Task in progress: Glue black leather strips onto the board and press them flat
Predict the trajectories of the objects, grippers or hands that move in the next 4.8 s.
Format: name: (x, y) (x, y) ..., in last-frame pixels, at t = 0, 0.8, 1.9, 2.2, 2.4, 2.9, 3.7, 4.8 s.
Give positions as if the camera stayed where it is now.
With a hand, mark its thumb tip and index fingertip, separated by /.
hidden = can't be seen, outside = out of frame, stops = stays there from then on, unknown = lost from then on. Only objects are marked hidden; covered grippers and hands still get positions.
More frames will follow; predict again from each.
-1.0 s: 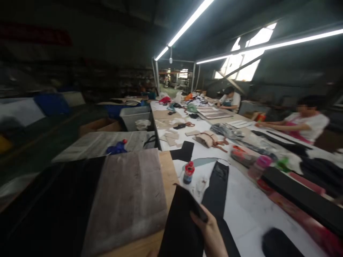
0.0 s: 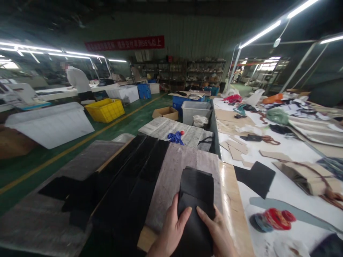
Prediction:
stack of black leather strips: (195, 218) (196, 228) (183, 193) (175, 182) (171, 176) (171, 170) stops
left hand: (188, 210)/(181, 195) (196, 218)/(190, 211) unknown
right hand: (200, 208)/(197, 197) (204, 215)/(199, 205) (188, 174)/(189, 174) (178, 161)/(180, 163) (173, 156)/(176, 158) (174, 153)/(177, 154) (180, 154)/(184, 151) (174, 150)/(175, 146)

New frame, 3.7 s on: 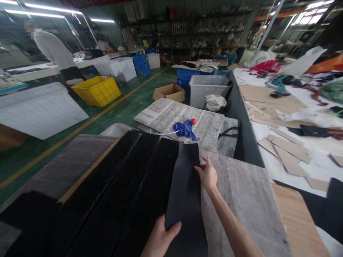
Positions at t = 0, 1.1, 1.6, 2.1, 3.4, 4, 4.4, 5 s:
right hand: (197, 166)/(203, 158) (187, 157)/(188, 150) (187, 158)/(188, 150) (188, 157)/(187, 150) (203, 160)/(203, 153) stops

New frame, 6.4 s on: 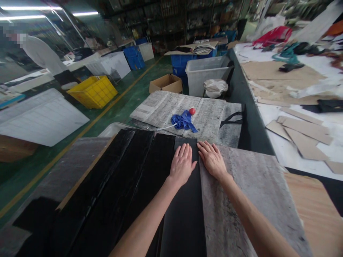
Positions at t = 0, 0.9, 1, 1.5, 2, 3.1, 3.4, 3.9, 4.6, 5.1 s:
right hand: (200, 152)/(196, 144) (198, 152)/(195, 147) (198, 152)/(195, 147) (199, 152)/(196, 147) (198, 153)/(195, 151) (198, 153)/(196, 153) (198, 153)/(195, 152) (198, 153)/(195, 152) (200, 161)/(196, 156) (200, 161)/(196, 156)

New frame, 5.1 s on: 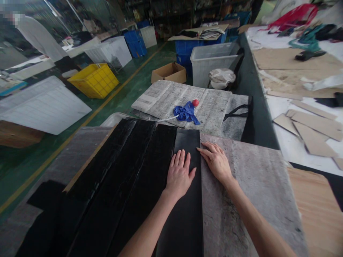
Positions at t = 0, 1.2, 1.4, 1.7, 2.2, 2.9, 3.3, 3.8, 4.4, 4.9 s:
left hand: (194, 168)/(189, 153) (194, 170)/(189, 157) (194, 173)/(189, 158) (198, 180)/(190, 161) (200, 180)/(191, 161) (200, 182)/(191, 163) (201, 182)/(196, 162) stops
right hand: (201, 153)/(197, 148) (205, 154)/(197, 154) (205, 154)/(197, 153) (205, 154)/(197, 153) (205, 153)/(196, 152) (205, 153)/(197, 152) (205, 153)/(196, 152) (206, 153)/(197, 152) (207, 166)/(197, 160) (207, 165)/(197, 156)

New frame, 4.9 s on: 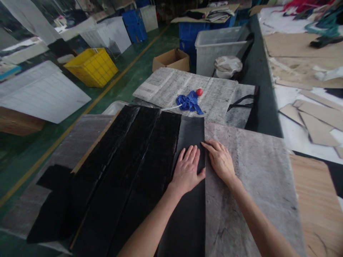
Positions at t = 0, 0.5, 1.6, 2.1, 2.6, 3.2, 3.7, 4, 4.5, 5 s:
left hand: (205, 168)/(200, 149) (205, 169)/(200, 151) (203, 173)/(198, 155) stops
right hand: (210, 151)/(201, 143) (210, 152)/(202, 142) (209, 151)/(199, 147) (208, 152)/(200, 152) (198, 152)/(198, 151) (195, 150)/(196, 154) (194, 149)/(196, 153) (204, 151)/(200, 150) (209, 154)/(200, 151) (209, 154)/(200, 150)

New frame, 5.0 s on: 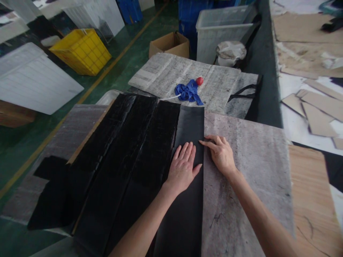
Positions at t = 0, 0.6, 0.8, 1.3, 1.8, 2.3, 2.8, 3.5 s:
left hand: (200, 163)/(195, 146) (203, 167)/(196, 148) (203, 168)/(196, 149) (196, 168)/(192, 153) (195, 168)/(192, 153) unknown
right hand: (209, 144)/(199, 141) (208, 144)/(199, 141) (208, 144)/(199, 141) (208, 144)/(199, 141) (201, 147)/(200, 146) stops

